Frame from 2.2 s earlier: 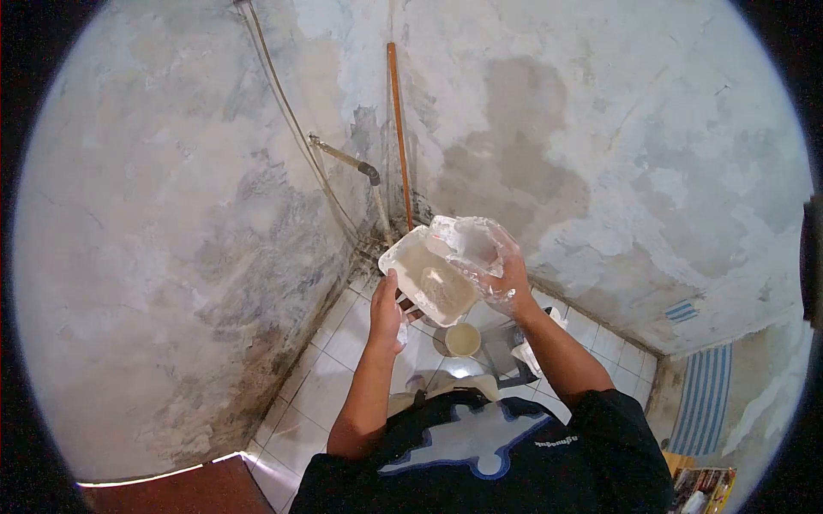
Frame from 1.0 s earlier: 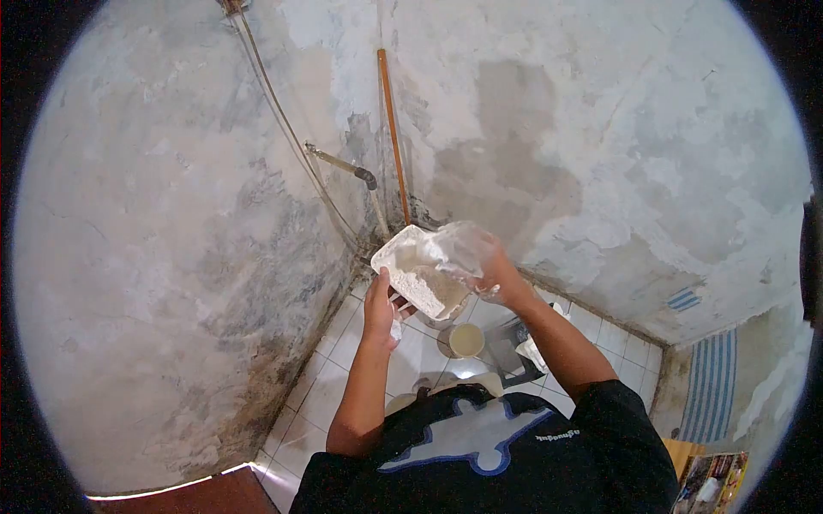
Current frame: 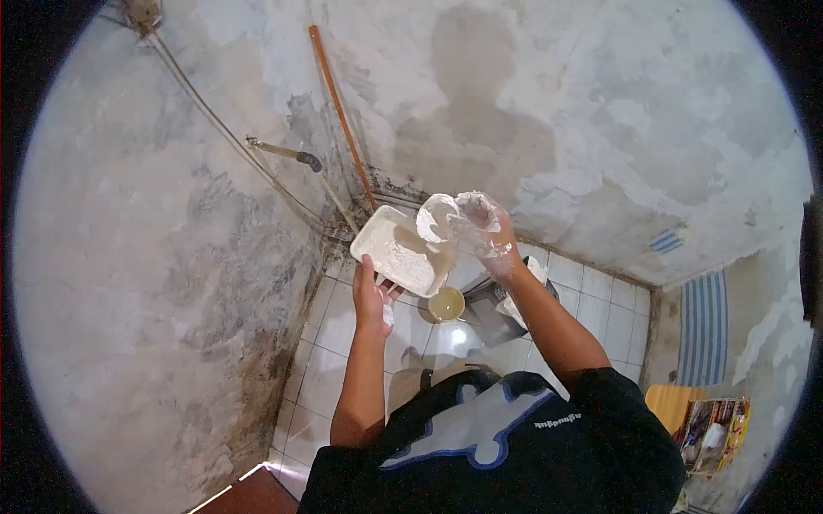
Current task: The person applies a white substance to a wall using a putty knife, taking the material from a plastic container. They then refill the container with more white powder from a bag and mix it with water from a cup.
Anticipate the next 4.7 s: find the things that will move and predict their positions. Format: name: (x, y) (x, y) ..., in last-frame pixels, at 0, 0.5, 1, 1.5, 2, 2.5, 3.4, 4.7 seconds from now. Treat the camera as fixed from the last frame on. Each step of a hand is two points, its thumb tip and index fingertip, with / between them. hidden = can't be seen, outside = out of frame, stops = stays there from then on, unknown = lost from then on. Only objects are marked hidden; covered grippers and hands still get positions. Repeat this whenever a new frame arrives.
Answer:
white rectangular plastic tub: (403, 252) (496, 267) (563, 284) (562, 284) (528, 309) (516, 306) (521, 291) (400, 298)
clear plastic powder container: (450, 221) (579, 255) (605, 267) (627, 271) (545, 303) (534, 303) stops
plaster-covered putty knife: (512, 307) (512, 307) (512, 307) (512, 307) (512, 307) (512, 307) (524, 280) (431, 235)
left hand: (370, 258)/(381, 253) (468, 272)/(471, 266) (548, 278)/(545, 274) (547, 282)/(543, 279) (514, 310)/(512, 308) (501, 307)/(503, 303) (507, 290)/(508, 287) (345, 302)/(376, 269)
right hand: (456, 222)/(461, 208) (565, 253)/(564, 237) (578, 281)/(584, 256) (616, 269)/(616, 264) (543, 315)/(544, 315) (526, 313)/(535, 313) (537, 287)/(536, 286) (468, 258)/(453, 242)

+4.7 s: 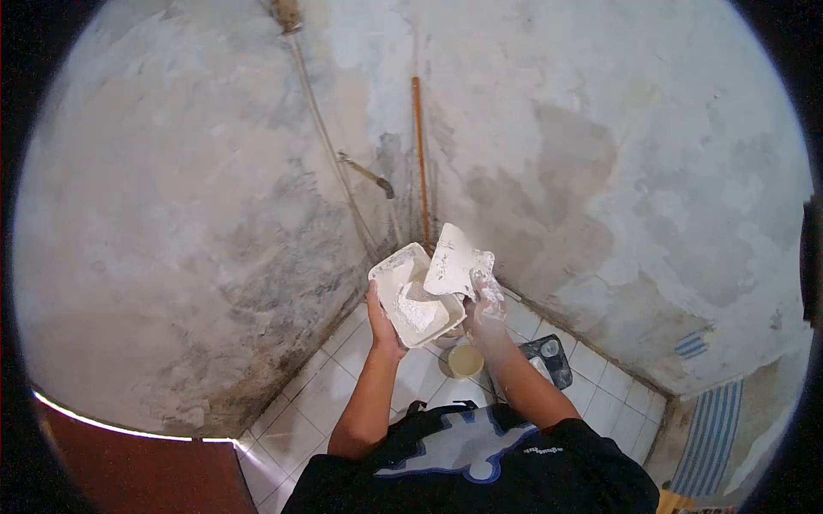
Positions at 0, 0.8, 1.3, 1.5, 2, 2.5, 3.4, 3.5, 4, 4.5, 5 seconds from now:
white rectangular plastic tub: (415, 297) (296, 303) (286, 315) (278, 304) (299, 307) (282, 286) (326, 299) (326, 304) (320, 304) (276, 301) (273, 325)
plaster-covered putty knife: (458, 263) (232, 268) (213, 298) (211, 290) (203, 283) (230, 263) (262, 269) (253, 275) (257, 279) (201, 303) (208, 328)
left hand: (372, 282)/(405, 270) (249, 296)/(285, 275) (241, 311)/(269, 288) (239, 305)/(266, 281) (253, 301)/(282, 276) (249, 290)/(274, 265) (286, 289)/(316, 267) (287, 289)/(316, 267) (281, 291)/(311, 270) (246, 300)/(273, 274) (240, 325)/(264, 298)
right hand: (477, 278)/(470, 265) (335, 274)/(338, 231) (319, 269)/(326, 234) (319, 269)/(324, 236) (314, 271)/(317, 232) (327, 270)/(335, 226) (338, 271)/(339, 229) (330, 278)/(325, 237) (314, 286)/(315, 267) (299, 307)/(304, 291) (292, 318)/(293, 305)

